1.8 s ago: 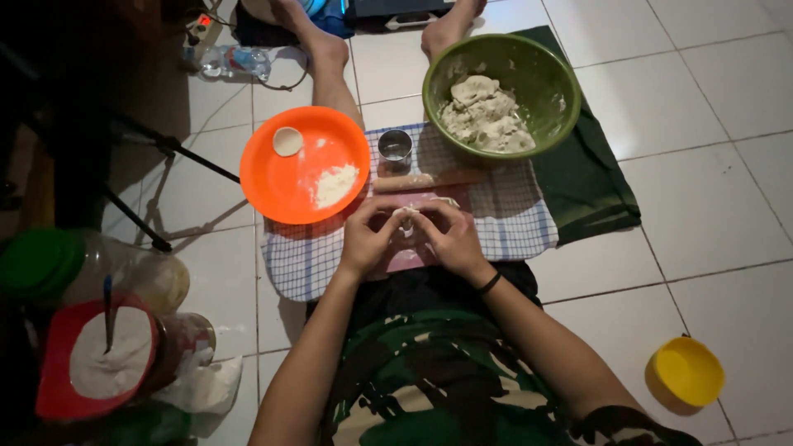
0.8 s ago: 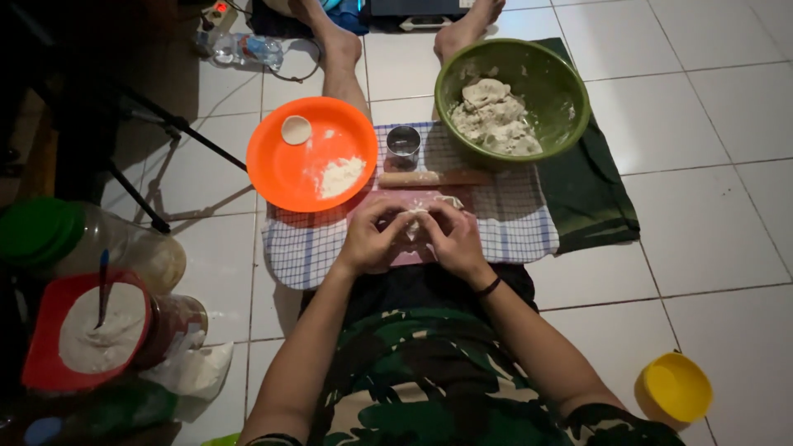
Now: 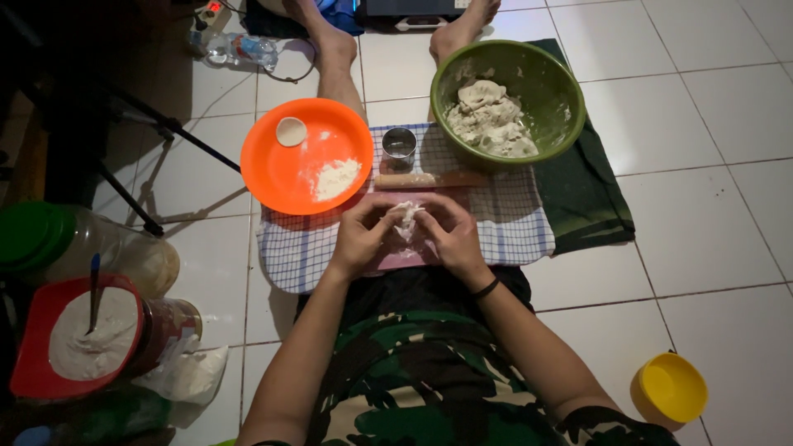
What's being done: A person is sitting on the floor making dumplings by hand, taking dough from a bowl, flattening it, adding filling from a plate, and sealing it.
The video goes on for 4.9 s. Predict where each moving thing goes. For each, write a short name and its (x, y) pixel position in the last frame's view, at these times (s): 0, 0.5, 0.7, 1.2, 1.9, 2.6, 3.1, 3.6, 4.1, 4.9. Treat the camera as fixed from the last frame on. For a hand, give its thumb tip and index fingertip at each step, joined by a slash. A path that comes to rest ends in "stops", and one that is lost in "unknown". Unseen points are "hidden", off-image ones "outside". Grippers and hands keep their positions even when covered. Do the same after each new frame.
small piece of white dough: (408, 212) (414, 212) (413, 214) (413, 214) (395, 208) (394, 210) (404, 207) (401, 202) (403, 207) (391, 208)
left hand: (397, 211)/(396, 201) (405, 216)/(412, 203) (412, 225)/(416, 209) (417, 234)/(411, 207) (401, 218)/(400, 204) (400, 218)/(398, 210) (399, 213)/(404, 199) (401, 214)/(399, 201) (403, 217)/(404, 197) (401, 209)/(397, 198)
right hand: (419, 212)/(421, 197) (414, 215)/(414, 205) (411, 217)/(413, 205) (416, 217)/(413, 211) (504, 127)/(504, 122) (499, 122)/(493, 112) (438, 209)/(434, 201) (406, 220)/(404, 202) (405, 214)/(404, 213) (396, 217)/(399, 200)

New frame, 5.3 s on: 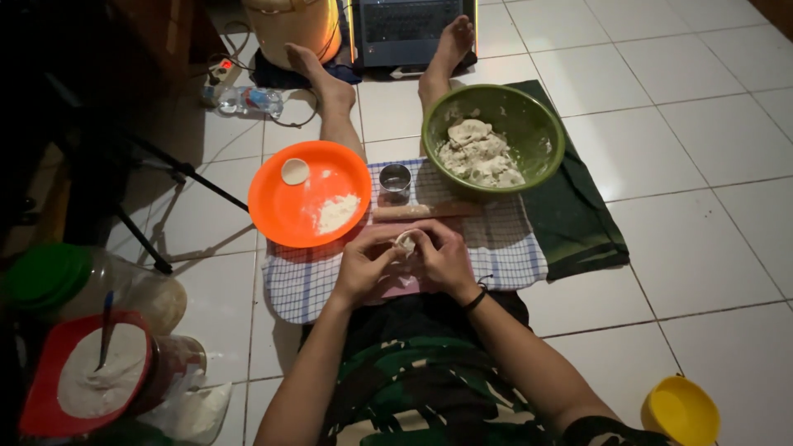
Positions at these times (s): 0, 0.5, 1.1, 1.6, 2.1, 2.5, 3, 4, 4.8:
small piece of white dough: (405, 242) (384, 242) (404, 235) (394, 236) (392, 233) (399, 234) (390, 236) (399, 245) (395, 248)
left hand: (406, 252)/(402, 232) (401, 240)/(391, 234) (403, 240)/(403, 225) (404, 248)/(400, 232) (397, 243)/(393, 233) (404, 252)/(399, 230) (400, 244)/(397, 247) (404, 253)/(400, 244) (386, 246)/(395, 256)
right hand: (411, 234)/(404, 230) (392, 261)/(384, 223) (401, 248)/(410, 212) (402, 247)/(404, 219) (391, 255)/(391, 222) (402, 251)/(398, 229) (390, 265)/(387, 224) (404, 244)/(402, 240) (394, 253)/(392, 239)

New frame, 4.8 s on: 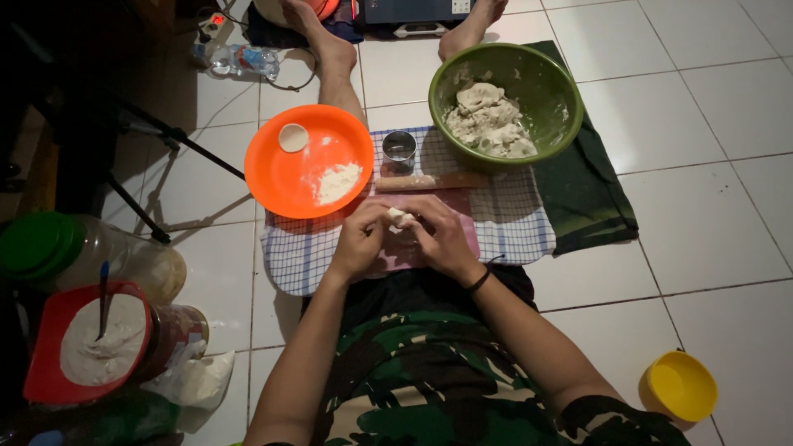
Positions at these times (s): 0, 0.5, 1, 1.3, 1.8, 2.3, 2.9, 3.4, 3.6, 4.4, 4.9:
left hand: (390, 216)/(400, 226) (401, 218)/(403, 215) (398, 218)/(396, 213) (401, 220)/(397, 206) (401, 221)/(401, 202) (392, 213)/(392, 212) (403, 224)/(395, 195) (394, 213)/(394, 209) (392, 210)/(391, 209) (398, 217)/(389, 189) (396, 215)/(391, 195)

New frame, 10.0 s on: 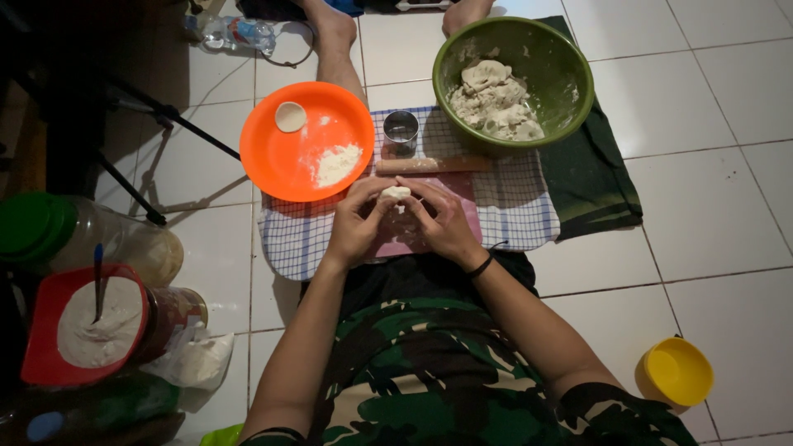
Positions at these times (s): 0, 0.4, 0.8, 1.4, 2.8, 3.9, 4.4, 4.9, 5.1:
small piece of white dough: (395, 195) (394, 197) (396, 193) (398, 203) (411, 199) (418, 189) (423, 193) (402, 197) (393, 194)
left hand: (398, 202)/(397, 184) (389, 192)/(395, 183) (402, 204)/(398, 179) (401, 212)/(395, 203) (421, 222)/(412, 189) (414, 207)/(413, 192) (419, 217)/(412, 194) (413, 206)/(409, 198) (396, 194)/(402, 204)
right hand: (402, 199)/(397, 182) (398, 204)/(395, 178) (400, 201)/(400, 186) (402, 206)/(398, 198) (407, 205)/(411, 175) (412, 200)/(410, 183) (414, 202)/(412, 197) (416, 201)/(410, 219) (405, 210)/(395, 177)

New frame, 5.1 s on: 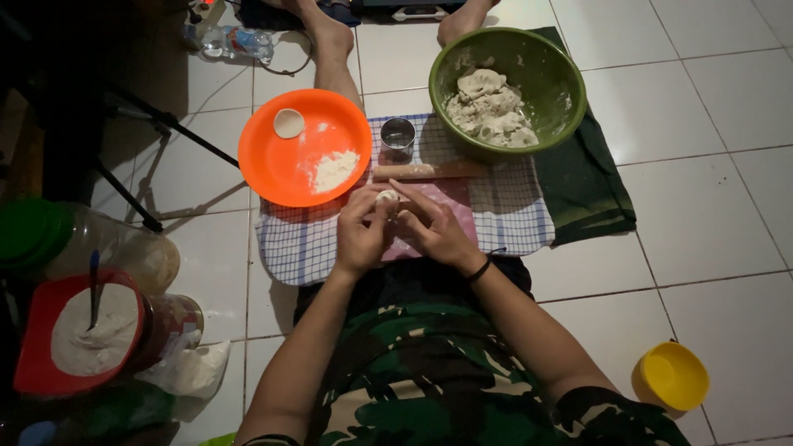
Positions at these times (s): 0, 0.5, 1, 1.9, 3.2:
small piece of white dough: (387, 198) (400, 203) (409, 198) (401, 204) (398, 204)
left hand: (390, 198)/(396, 208) (394, 208)/(400, 222) (408, 214)/(405, 198) (402, 209)/(407, 203) (386, 206)/(390, 209)
right hand: (399, 214)/(389, 181) (395, 219)/(391, 198) (404, 206)/(407, 193) (399, 210)/(392, 194) (391, 225)/(387, 182)

